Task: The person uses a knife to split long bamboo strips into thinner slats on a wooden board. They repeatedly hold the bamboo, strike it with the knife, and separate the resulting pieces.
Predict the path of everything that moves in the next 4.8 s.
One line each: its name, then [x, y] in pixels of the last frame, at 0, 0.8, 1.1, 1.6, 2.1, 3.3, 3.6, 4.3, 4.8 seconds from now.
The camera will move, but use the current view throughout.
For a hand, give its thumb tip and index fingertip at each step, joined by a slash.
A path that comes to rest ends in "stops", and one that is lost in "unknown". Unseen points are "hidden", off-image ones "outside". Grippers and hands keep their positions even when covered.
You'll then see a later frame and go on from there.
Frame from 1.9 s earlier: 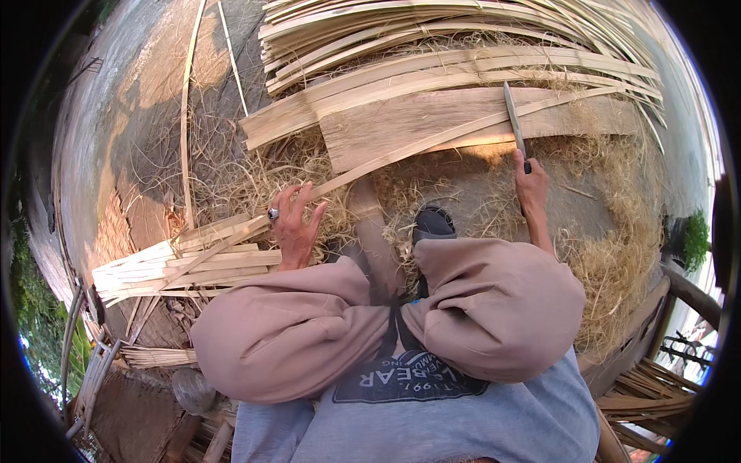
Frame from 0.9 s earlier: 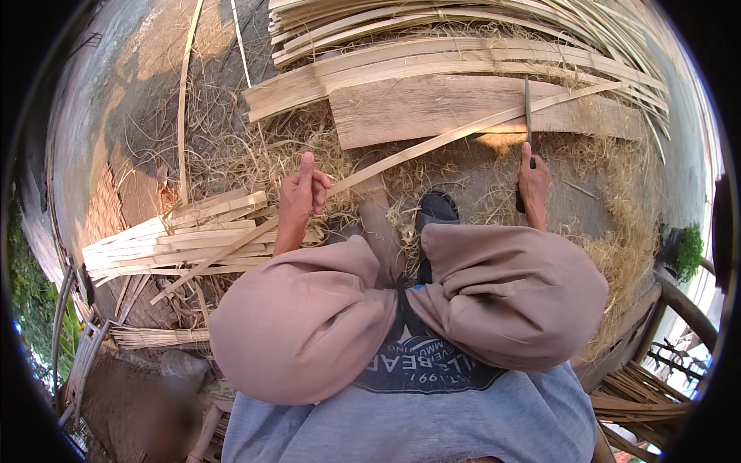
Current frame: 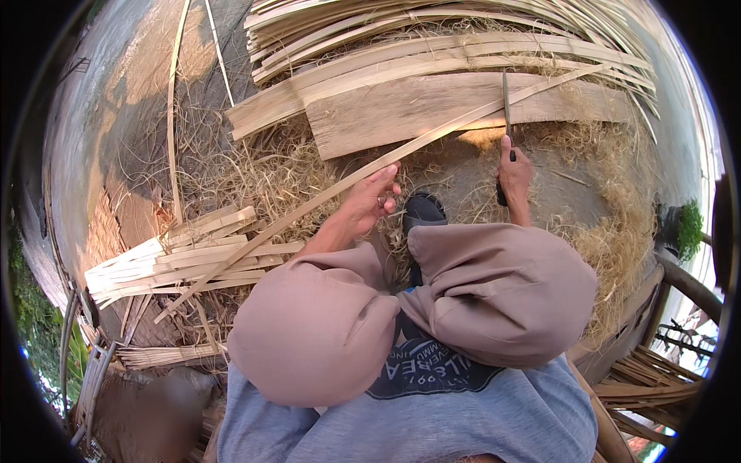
knife with black handle: [508, 127] [460, 130] [529, 122] [456, 140] [496, 126] [530, 117] [452, 126] [524, 119] [539, 122]
narrow bamboo strip: [373, 168] [398, 151] [403, 152] [404, 146] [399, 148] [382, 156] [376, 153] [339, 180] [327, 183]
left hand: [396, 171]/[402, 173] [374, 169]/[363, 179] [380, 173]/[369, 177] [369, 171]/[367, 158] [346, 180]/[346, 176] [273, 217]/[271, 239] [354, 167]/[342, 187] [276, 215]/[272, 232] [311, 192]/[297, 212]
right hand: [504, 136]/[504, 164] [458, 156]/[466, 180] [518, 137]/[519, 161] [466, 165]/[483, 176] [492, 147]/[496, 170] [518, 134]/[523, 160] [459, 149]/[470, 169] [525, 129]/[524, 155] [517, 137]/[520, 161]

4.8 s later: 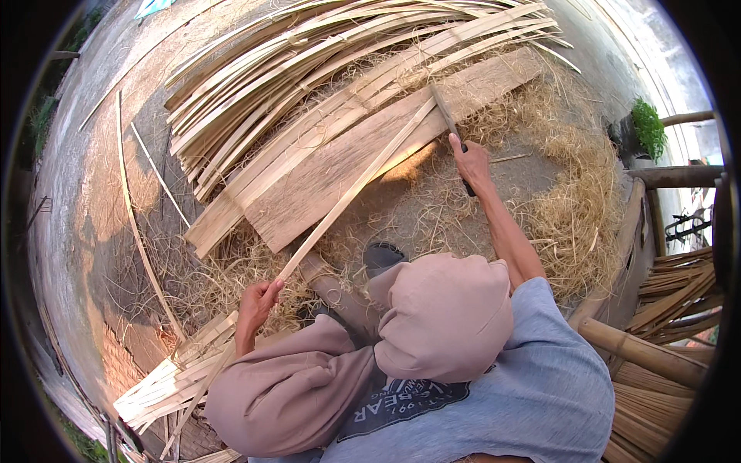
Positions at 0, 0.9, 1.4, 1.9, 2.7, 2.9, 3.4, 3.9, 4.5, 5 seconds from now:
knife with black handle: [452, 127] [363, 206] [365, 192] [395, 155] [422, 145] [453, 121] [426, 141] [469, 121] [417, 146] [457, 119]
narrow bamboo strip: [291, 267] [301, 255] [304, 250] [306, 251] [301, 263] [299, 261] [295, 261] [298, 259] stops
left hand: [280, 280]/[276, 301] [294, 270]/[286, 283] [299, 269]/[291, 278] [300, 265]/[291, 257] [288, 281]/[285, 269] [286, 283]/[285, 280] [301, 261]/[291, 274] [281, 287]/[275, 299] [287, 286]/[283, 302] [295, 272]/[289, 290]
right hand: [437, 152]/[451, 170] [381, 219]/[404, 218] [389, 203]/[412, 208] [406, 171]/[426, 185] [440, 148]/[457, 169] [448, 138]/[463, 159] [430, 164]/[448, 179] [458, 134]/[469, 158] [420, 166]/[436, 183] [448, 139]/[459, 162]

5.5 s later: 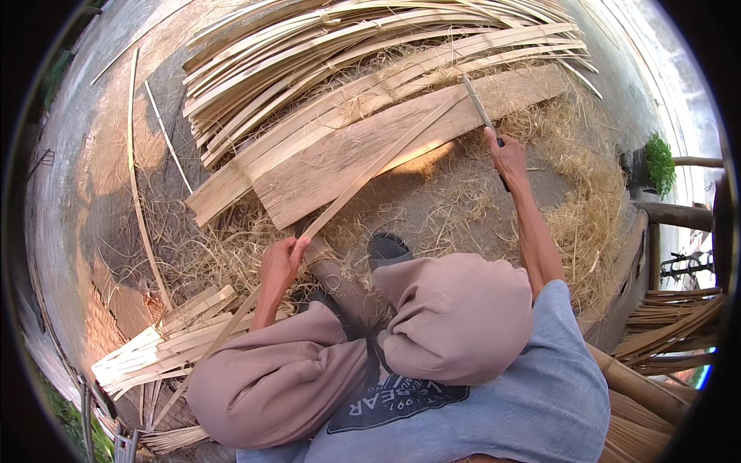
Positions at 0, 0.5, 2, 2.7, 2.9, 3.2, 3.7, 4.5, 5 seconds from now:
knife with black handle: [485, 118] [511, 116] [384, 169] [369, 188] [416, 127] [466, 114] [446, 122] [423, 124] [428, 132]
narrow bamboo strip: [306, 237] [309, 227] [332, 212] stops
left hand: [305, 235]/[296, 253] [312, 230]/[301, 243] [327, 227]/[322, 215] [317, 220]/[324, 219] [316, 220]/[322, 222] [314, 223]/[320, 232] [316, 221]/[315, 236] [316, 221]/[313, 235] [307, 232]/[307, 261]
right hand: [473, 131]/[482, 155] [503, 121]/[506, 148] [399, 185]/[416, 194] [394, 191]/[415, 197] [417, 158]/[433, 173] [449, 131]/[459, 153] [433, 143]/[444, 160] [415, 147]/[434, 163] [427, 150]/[436, 172]

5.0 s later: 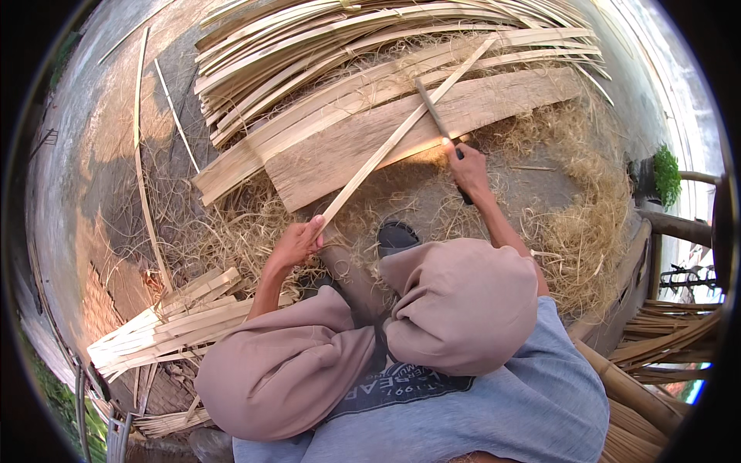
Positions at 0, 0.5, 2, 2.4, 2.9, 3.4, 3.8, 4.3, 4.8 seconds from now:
knife with black handle: [441, 126] [399, 155] [470, 114] [427, 126] [489, 120] [496, 119] [455, 135] [474, 139] [474, 139]
narrow bamboo strip: [342, 199] [340, 199] [304, 239] [297, 238] [304, 238] [302, 238] [297, 243] [190, 305] [155, 313]
left hand: [316, 220]/[314, 250] [324, 210]/[318, 240] [300, 237]/[291, 266] [296, 244]/[289, 254] [301, 250]/[296, 247] [298, 247]/[292, 236] [294, 247]/[286, 238] [220, 277]/[212, 258] [201, 256]/[211, 238]
right hand: [440, 143]/[447, 166] [419, 168]/[438, 183] [455, 130]/[466, 152] [435, 143]/[449, 160] [480, 136]/[489, 158] [480, 133]/[484, 160] [453, 160]/[463, 180] [393, 154]/[408, 138] [299, 214]/[328, 198]

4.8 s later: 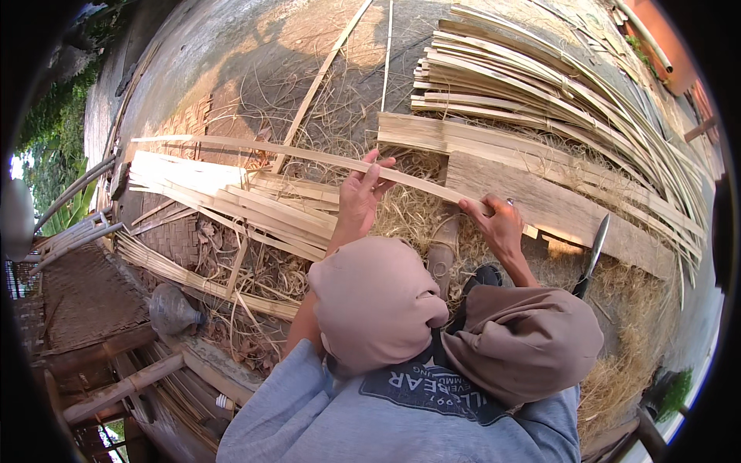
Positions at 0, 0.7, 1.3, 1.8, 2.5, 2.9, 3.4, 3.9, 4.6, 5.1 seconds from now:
knife with black handle: [594, 257] [594, 257] [594, 257] [594, 257] [594, 257] [593, 266] [591, 264] [592, 264] [622, 225] [580, 397]
narrow bamboo strip: [324, 159] [332, 169] [284, 178] [261, 217] [291, 197] [291, 197] hidden hidden hidden hidden
wide bamboo strip: [550, 153] [550, 153] [550, 153] [550, 153] [550, 153] [550, 153] [574, 170] [573, 118] [573, 133] [589, 122]
left hand: [369, 163]/[380, 160] [403, 191]/[411, 197] [425, 274]/[431, 248] [347, 224]/[353, 224] [336, 164]/[333, 177] [447, 120]/[438, 116] [436, 139]/[427, 131] [472, 75]/[461, 61] [494, 108]/[476, 94] [493, 106]/[480, 99]
right hand: [461, 205]/[482, 213] [461, 212]/[480, 218] [469, 216]/[480, 228] [448, 234]/[444, 226] [570, 255]/[585, 249] [574, 283]/[592, 284] [573, 284]/[590, 285] [575, 284]/[582, 284] [617, 220]/[607, 224] [597, 387]/[590, 385]

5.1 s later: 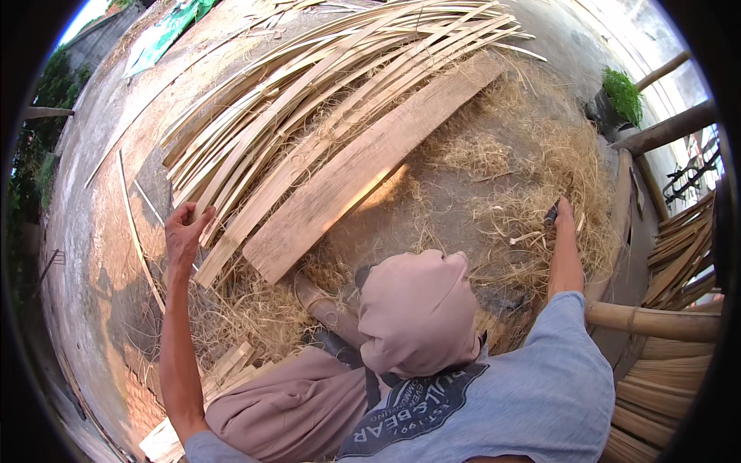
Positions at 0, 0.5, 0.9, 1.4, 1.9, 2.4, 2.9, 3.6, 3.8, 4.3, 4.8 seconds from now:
knife with black handle: [552, 215] [466, 171] [394, 148] [400, 157] [346, 224] [365, 197] [406, 130] [343, 208] [322, 279] [375, 184] [428, 125]
wide bamboo strip: [295, 93] [367, 150] [374, 176] [379, 171] [365, 185] [342, 218] [345, 204] [354, 192] [359, 189] [357, 201] [348, 208]
left hand: [210, 212]/[203, 217] [284, 284]/[278, 293] [285, 309]/[287, 328] [298, 292]/[299, 317] [280, 336]/[279, 357] [250, 377]/[250, 401] [248, 387]/[251, 409] [289, 317]/[278, 307] [295, 299]/[285, 286] [275, 328]/[273, 319] [249, 384]/[239, 371]
right hand: [554, 190]/[548, 198] [482, 195]/[490, 178] [401, 168]/[417, 169] [405, 179]/[420, 190] [379, 212]/[401, 212] [391, 203]/[412, 207] [416, 146]/[434, 154] [374, 218]/[391, 222] [349, 275]/[368, 267] [394, 201]/[413, 206] [430, 134]/[447, 151]

